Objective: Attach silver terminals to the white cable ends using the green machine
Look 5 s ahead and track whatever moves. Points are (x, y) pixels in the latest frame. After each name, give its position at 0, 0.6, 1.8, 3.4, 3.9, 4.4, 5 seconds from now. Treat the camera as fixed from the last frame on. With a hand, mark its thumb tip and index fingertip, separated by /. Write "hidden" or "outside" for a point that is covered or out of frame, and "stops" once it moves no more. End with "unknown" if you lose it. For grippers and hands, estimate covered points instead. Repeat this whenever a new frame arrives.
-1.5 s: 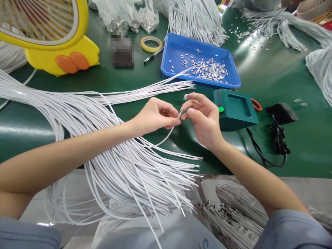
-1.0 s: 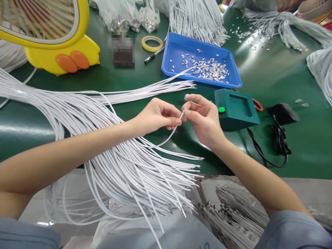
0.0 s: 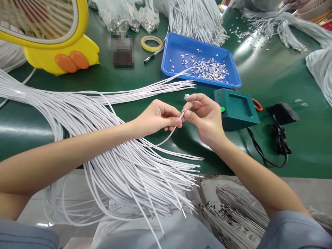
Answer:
white cable: (171, 135) (169, 133) (171, 133) (160, 131) (163, 118) (162, 125) (168, 123)
left hand: (186, 124)/(183, 124) (184, 121)/(183, 123) (187, 123)/(183, 123) (171, 116)/(179, 115) (157, 115)/(163, 116) (175, 109)/(182, 99) (180, 106)/(182, 97)
right hand: (182, 113)/(187, 101) (190, 107)/(190, 96) (183, 113)/(190, 98) unknown

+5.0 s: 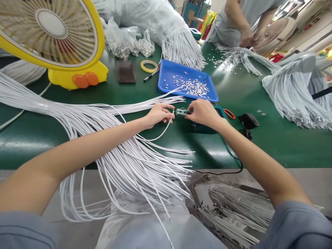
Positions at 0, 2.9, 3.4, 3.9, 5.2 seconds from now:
right hand: (186, 115)/(189, 114) (155, 155)/(149, 154) (156, 153)/(147, 151) (165, 128)/(162, 126) (193, 99)/(191, 102)

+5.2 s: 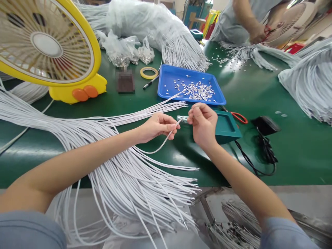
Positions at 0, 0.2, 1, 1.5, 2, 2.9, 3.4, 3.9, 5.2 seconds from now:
left hand: (181, 127)/(179, 129) (180, 125)/(177, 126) (183, 132)/(174, 128) (182, 131)/(178, 130) (182, 128)/(177, 131) (183, 130)/(177, 130) (180, 122)/(175, 122) (181, 126)/(178, 128) (184, 129)/(177, 130)
right hand: (191, 108)/(189, 111) (179, 116)/(176, 117) (177, 119)/(180, 107) (176, 120)/(182, 112) (183, 118)/(183, 108) (176, 120)/(180, 113) (177, 117)/(180, 110) (180, 116)/(179, 108) (177, 119)/(182, 109)

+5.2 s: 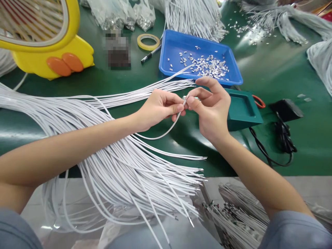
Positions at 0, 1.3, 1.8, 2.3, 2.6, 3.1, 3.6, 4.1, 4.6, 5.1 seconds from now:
white cable: (172, 127) (171, 129) (179, 98) (174, 125) (174, 123) (173, 124) (172, 124) (184, 97) (172, 123) (165, 125)
left hand: (196, 110)/(185, 112) (197, 110)/(184, 113) (182, 96)/(182, 102) (201, 103)/(189, 106) (198, 104)/(187, 105) (197, 111)/(189, 107) (199, 108)/(187, 107) (183, 95)/(181, 102) (192, 103)/(186, 107) (179, 102)/(181, 103)
right hand: (187, 95)/(194, 83) (182, 98)/(193, 86) (187, 100)/(186, 87) (196, 95)/(190, 79) (196, 95)/(189, 86) (190, 95)/(189, 100) (189, 96)/(186, 99) (189, 97)/(189, 105) (190, 95)/(185, 97) (190, 96)/(187, 99)

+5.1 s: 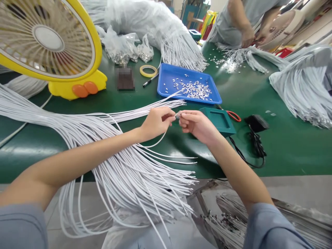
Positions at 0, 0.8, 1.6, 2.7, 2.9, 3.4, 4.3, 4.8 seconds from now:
white cable: (163, 136) (164, 136) (164, 133) (152, 125) (138, 111) (157, 94) hidden hidden
left hand: (174, 118)/(175, 119) (175, 122)/(175, 115) (177, 119)/(178, 111) (168, 122)/(168, 121) (134, 107)/(137, 106) (148, 103)/(144, 106) (182, 123)/(177, 124) (183, 126)/(178, 130)
right hand: (181, 114)/(179, 117) (185, 121)/(187, 119) (202, 105)/(194, 103) (165, 150)/(157, 157) (164, 155)/(155, 161) (164, 156)/(155, 161) (183, 118)/(179, 113) (178, 126)/(176, 120)

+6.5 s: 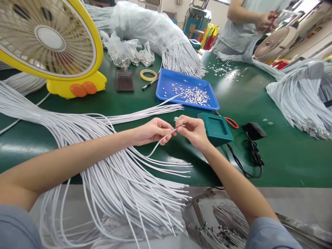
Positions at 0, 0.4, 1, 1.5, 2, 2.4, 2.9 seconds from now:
white cable: (157, 145) (154, 146) (153, 147) (161, 144) (162, 143) (164, 145) (167, 146)
left hand: (176, 131)/(175, 135) (178, 132)/(173, 138) (177, 134)/(171, 141) (177, 130)/(177, 132) (179, 131)/(175, 130) (180, 137)/(177, 133) (180, 136)/(176, 134)
right hand: (175, 131)/(175, 129) (179, 126)/(182, 128) (176, 131)/(177, 132) (179, 124)/(182, 117) (179, 123)/(182, 113) (176, 125)/(181, 117) (181, 127)/(181, 119)

